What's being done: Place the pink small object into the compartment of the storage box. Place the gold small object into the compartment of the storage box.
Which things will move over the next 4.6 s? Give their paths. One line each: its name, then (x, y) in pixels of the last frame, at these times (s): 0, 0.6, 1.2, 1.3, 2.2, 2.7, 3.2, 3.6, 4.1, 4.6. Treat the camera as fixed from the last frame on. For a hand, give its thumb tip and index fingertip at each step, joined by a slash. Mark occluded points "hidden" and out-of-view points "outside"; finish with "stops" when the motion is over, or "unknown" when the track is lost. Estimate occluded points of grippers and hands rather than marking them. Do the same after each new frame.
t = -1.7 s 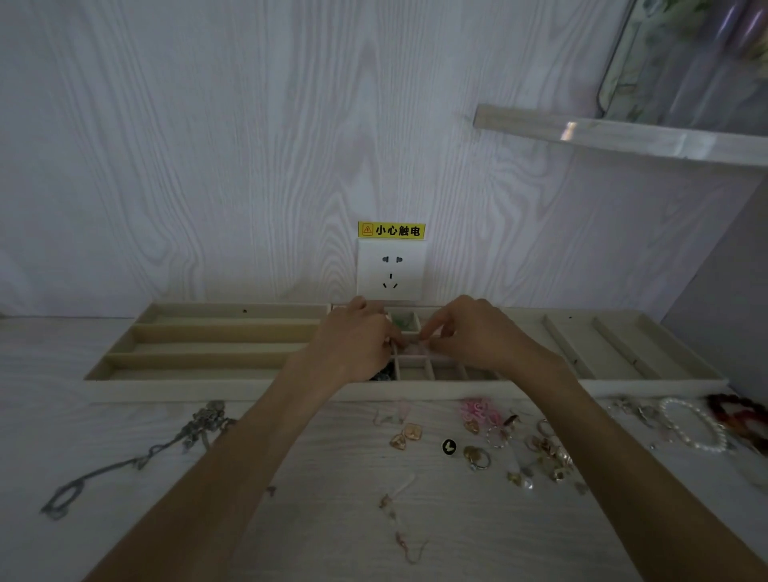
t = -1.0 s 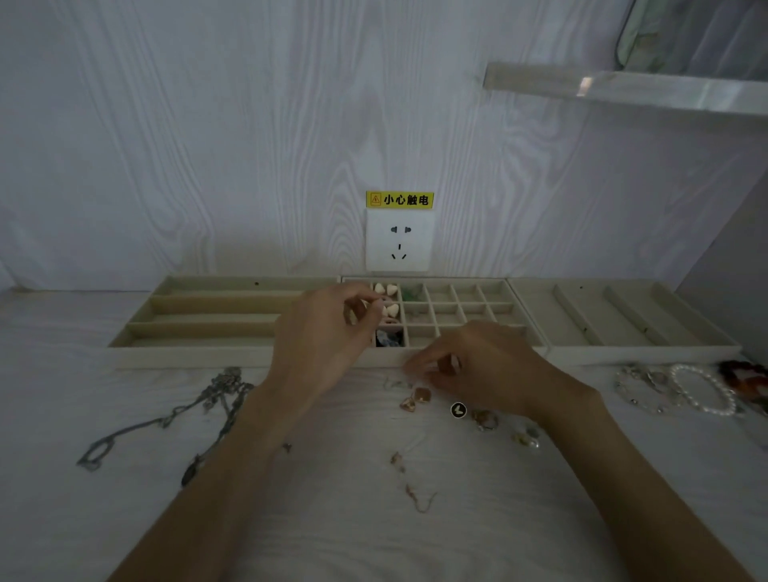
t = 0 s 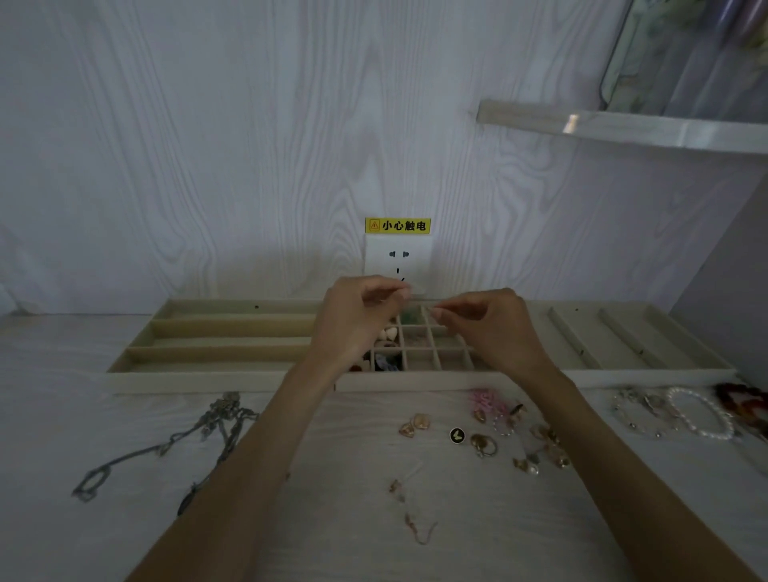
pale pink dangling earring: (419, 301) (410, 327) (418, 336) stops
left hand: (408, 291)/(413, 287) (387, 321)/(407, 312) (401, 324)/(417, 330) (401, 327)/(417, 334) (395, 320)/(408, 323) (407, 331)/(424, 333) (406, 331)/(423, 327) (400, 328)/(413, 324) (393, 326)/(413, 310) (437, 385)/(453, 376)
right hand: (431, 312)/(432, 304) (417, 321)/(416, 320) (451, 318)/(422, 327) (447, 317)/(415, 329) (451, 309)/(418, 325) (433, 317)/(422, 324) (437, 319)/(412, 326) (440, 315)/(414, 324) (451, 314)/(431, 319) (494, 390)/(486, 386)

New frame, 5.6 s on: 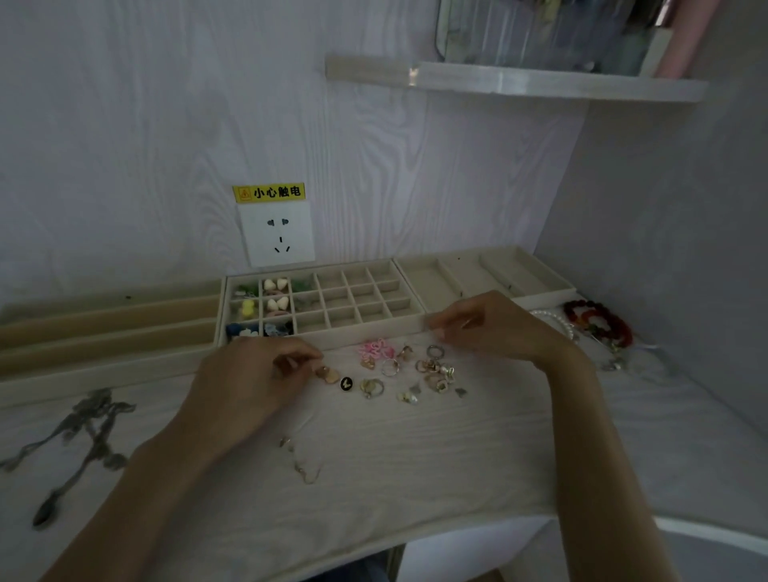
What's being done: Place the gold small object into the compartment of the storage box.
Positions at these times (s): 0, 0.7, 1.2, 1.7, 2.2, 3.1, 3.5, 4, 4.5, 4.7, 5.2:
gold hook earring with clear drop: (294, 456) (294, 456) (294, 456) (294, 456) (303, 447) (293, 282) (312, 289) (301, 310) (313, 316) (315, 318) (308, 320)
left hand: (319, 362)/(329, 358) (339, 390)/(360, 379) (332, 381)/(348, 373) (350, 390)/(323, 391) (319, 426)/(318, 402) (290, 284)/(297, 270) (308, 280)/(317, 300) (293, 298)/(289, 285) (326, 315)/(309, 310) (307, 313)/(313, 306) (287, 296)/(309, 301)
right hand: (433, 332)/(425, 324) (433, 380)/(422, 366) (398, 359)/(390, 352) (405, 371)/(390, 364) (369, 353)/(359, 347) (302, 280)/(299, 276) (324, 279)/(318, 274) (305, 299)/(310, 293) (311, 311)/(321, 307) (314, 318)/(318, 314) (308, 322)/(307, 320)

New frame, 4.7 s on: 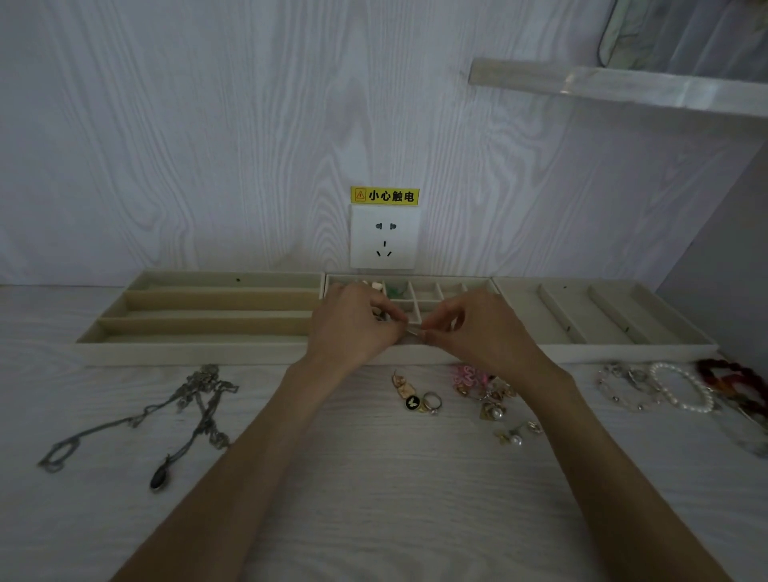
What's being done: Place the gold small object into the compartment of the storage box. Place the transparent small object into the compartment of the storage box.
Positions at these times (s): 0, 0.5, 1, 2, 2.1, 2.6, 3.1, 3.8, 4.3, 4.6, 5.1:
transparent drop earring: hidden hidden hidden hidden hidden hidden (491, 394) (446, 315) (406, 276) (414, 279) (416, 292)
left hand: (404, 324)/(411, 317) (389, 303)/(407, 311) (389, 304)/(400, 326) (480, 384)/(512, 389) (483, 401)/(513, 403) (491, 437)/(469, 395) (484, 413)/(469, 406) (435, 302)/(423, 315) (405, 265)/(400, 265) (394, 284)/(404, 260) (418, 304)/(419, 296)
right hand: (412, 331)/(416, 327) (405, 333)/(404, 331) (436, 273)/(418, 323) (530, 356)/(527, 363) (517, 386)/(509, 381) (490, 412)/(486, 400) (492, 377)/(486, 381) (458, 306)/(442, 320) (408, 280)/(398, 269) (427, 282)/(426, 273) (413, 290)/(419, 283)

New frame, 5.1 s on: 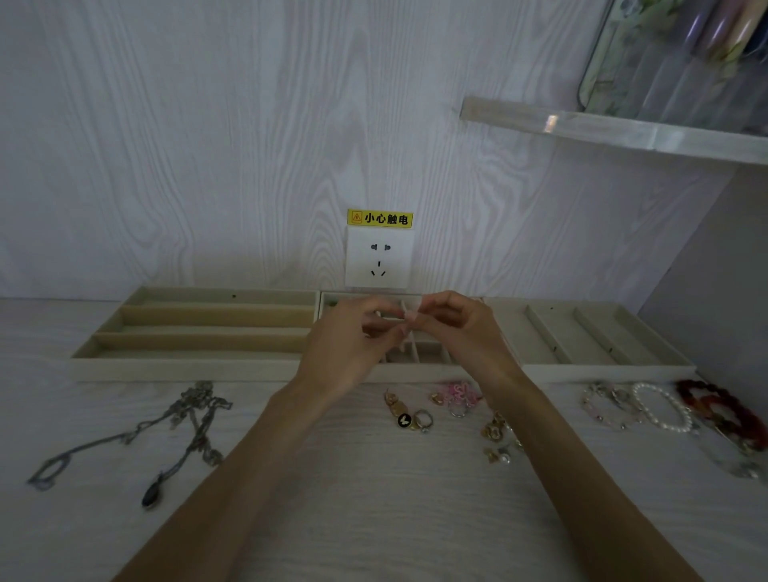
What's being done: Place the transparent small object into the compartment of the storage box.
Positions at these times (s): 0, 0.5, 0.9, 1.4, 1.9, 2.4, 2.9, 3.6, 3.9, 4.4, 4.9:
transparent drop earring: (409, 312) (414, 334) (399, 337) (403, 343) (403, 351) (400, 349) (399, 351) stops
left hand: (411, 324)/(412, 316) (410, 342)/(410, 323) (381, 335)/(398, 328) (378, 322)/(393, 333) (384, 332)/(394, 348) (384, 328)/(400, 342) (379, 332)/(385, 348) (384, 337)/(395, 341) (385, 323)/(402, 315) (397, 369)/(410, 362) (384, 366)/(392, 363)
right hand: (406, 310)/(412, 304) (415, 330)/(421, 330) (406, 333)/(403, 322) (414, 336)/(410, 327) (414, 341)/(413, 357) (427, 302)/(408, 332) (420, 314)/(411, 336) (417, 318)/(404, 357) (440, 319)/(427, 318) (473, 353)/(462, 349) (461, 396)/(460, 382)

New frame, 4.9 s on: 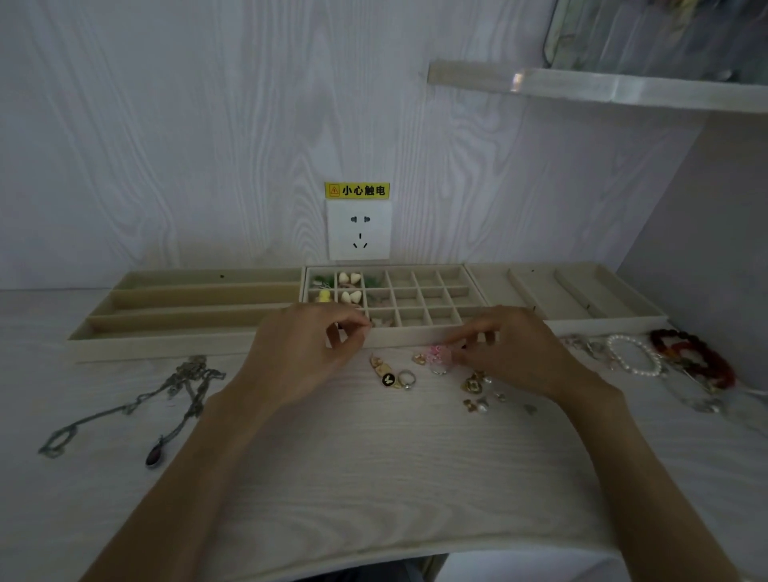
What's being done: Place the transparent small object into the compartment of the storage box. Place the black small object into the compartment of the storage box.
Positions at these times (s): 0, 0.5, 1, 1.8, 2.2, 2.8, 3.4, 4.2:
round black earring with gold motif: (388, 379) (390, 377) (394, 337) (421, 296) (411, 265) (398, 282) stops
left hand: (365, 331)/(374, 327) (394, 384)/(398, 371) (392, 339)/(396, 329) (368, 291)/(382, 271) (301, 282)/(301, 283) (304, 283)/(304, 277) (303, 284)/(305, 278) (297, 275)/(303, 268)
right hand: (440, 354)/(439, 341) (426, 364)/(421, 349) (417, 343)/(406, 337) (424, 301)/(422, 290) (415, 260)/(413, 261) (396, 278)/(397, 277) (395, 278)/(395, 277) (425, 261)/(423, 267)

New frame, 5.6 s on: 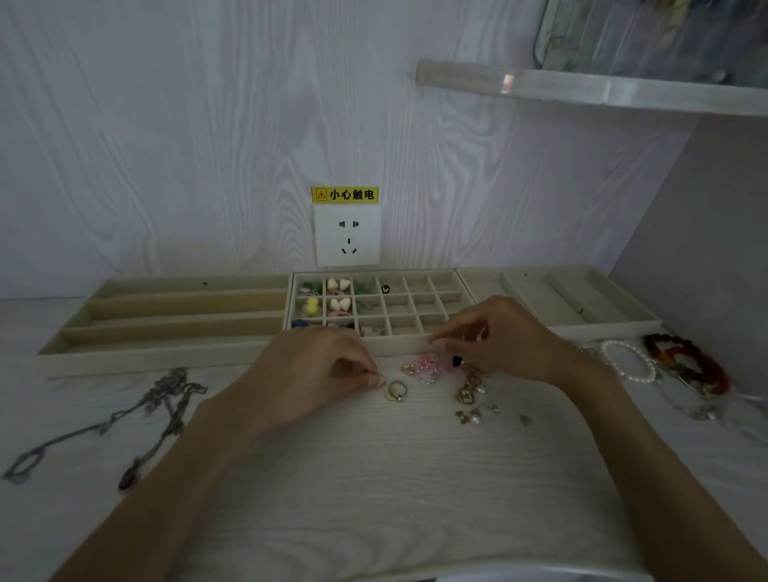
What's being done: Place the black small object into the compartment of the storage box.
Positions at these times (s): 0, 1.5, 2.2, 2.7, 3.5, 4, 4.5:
round black earring with gold back: (466, 395) (466, 395) (470, 387) (429, 348) (410, 394) (408, 394) (388, 364)
left hand: (384, 379)/(384, 378) (372, 386)/(367, 381) (398, 379)/(395, 369) (430, 373)/(439, 351) (424, 376)/(424, 376) (384, 373)/(406, 361) (406, 384)/(412, 358)
right hand: (434, 345)/(425, 338) (483, 352)/(475, 342) (463, 380)/(453, 375) (436, 345)/(424, 335) (465, 375)/(447, 363) (410, 406)/(398, 387) (398, 361)/(396, 368)

